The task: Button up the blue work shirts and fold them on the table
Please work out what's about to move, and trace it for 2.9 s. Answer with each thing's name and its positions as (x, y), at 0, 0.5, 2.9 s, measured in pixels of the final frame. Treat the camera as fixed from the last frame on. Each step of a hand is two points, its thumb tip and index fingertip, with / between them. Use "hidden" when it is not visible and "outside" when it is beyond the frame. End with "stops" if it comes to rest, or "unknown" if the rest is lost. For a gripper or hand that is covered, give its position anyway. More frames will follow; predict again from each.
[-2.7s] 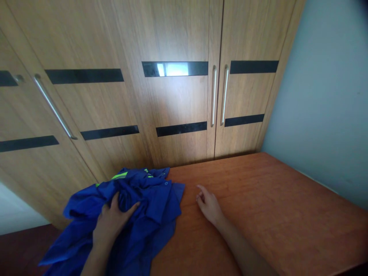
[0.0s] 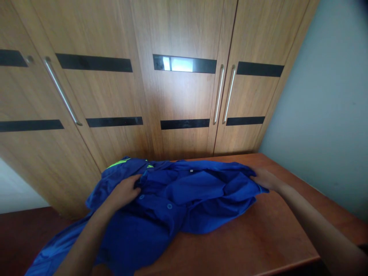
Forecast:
blue work shirt with neon stripes: (175, 205) (177, 205) (180, 199)
left hand: (137, 186)/(145, 175) (166, 169)/(168, 165) (142, 245)/(152, 231)
right hand: (251, 174)/(243, 166) (227, 167)/(223, 158) (208, 218)/(210, 194)

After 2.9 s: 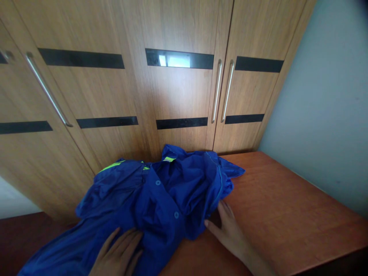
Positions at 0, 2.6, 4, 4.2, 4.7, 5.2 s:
blue work shirt with neon stripes: (178, 203) (201, 224) (205, 221) (204, 221) (206, 219) (203, 211)
right hand: (208, 223)/(210, 197) (250, 199)/(247, 182) (211, 177)/(211, 173) (225, 166)/(223, 163) (210, 174)/(204, 171) (214, 152)/(216, 154)

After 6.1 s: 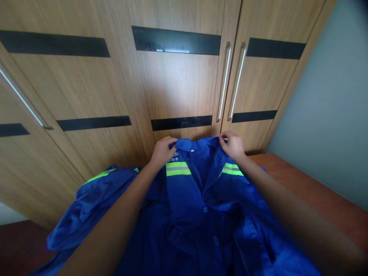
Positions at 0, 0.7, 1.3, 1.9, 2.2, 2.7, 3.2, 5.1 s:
blue work shirt with neon stripes: (210, 221) (207, 223) (197, 218) (202, 222) (202, 220) (202, 220) (202, 219) (209, 241)
left hand: (177, 146)/(182, 144) (167, 171)/(165, 167) unknown
right hand: (219, 137)/(217, 138) (207, 142)/(202, 138) (196, 139)/(194, 131) (219, 156)/(222, 153) (219, 154)/(219, 155) (206, 160)/(209, 159) (201, 157)/(202, 154) outside/(238, 265)

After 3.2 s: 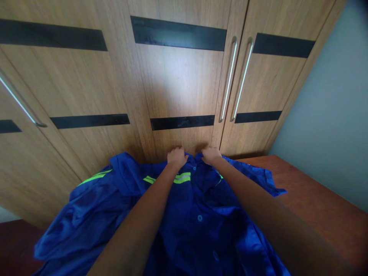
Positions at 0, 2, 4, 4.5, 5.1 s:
blue work shirt with neon stripes: (202, 224) (211, 251) outside outside outside
left hand: (187, 156)/(182, 152) outside unknown
right hand: (202, 158)/(203, 155) outside outside/(267, 267) outside/(252, 269) outside/(253, 271)

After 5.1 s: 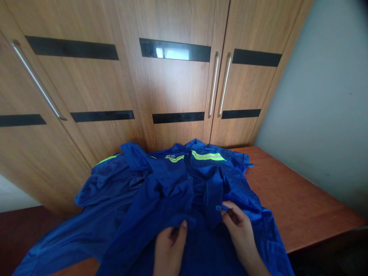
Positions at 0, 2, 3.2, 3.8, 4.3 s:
left hand: (188, 221)/(187, 231) (189, 220)/(195, 231) (192, 222)/(195, 225) (191, 222)/(194, 231) unknown
right hand: (221, 210)/(219, 207) (201, 217)/(199, 223) (205, 219)/(202, 221) (203, 220)/(200, 224) (201, 219)/(199, 223)

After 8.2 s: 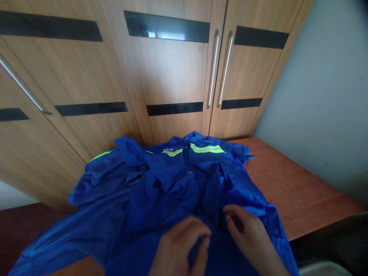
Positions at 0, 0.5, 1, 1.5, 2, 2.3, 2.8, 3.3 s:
left hand: (208, 243)/(218, 244) (191, 205)/(197, 202) (193, 189)/(193, 185) (192, 192)/(193, 183) (192, 188)/(196, 186) (192, 189)/(197, 188) (192, 192)/(198, 188) (192, 194)/(199, 189)
right hand: (229, 218)/(222, 213) (219, 208)/(219, 196) (221, 202)/(221, 182) (217, 189)/(217, 179) (211, 187)/(206, 185) (203, 191)/(198, 188) (203, 192)/(198, 191) (203, 196)/(198, 192)

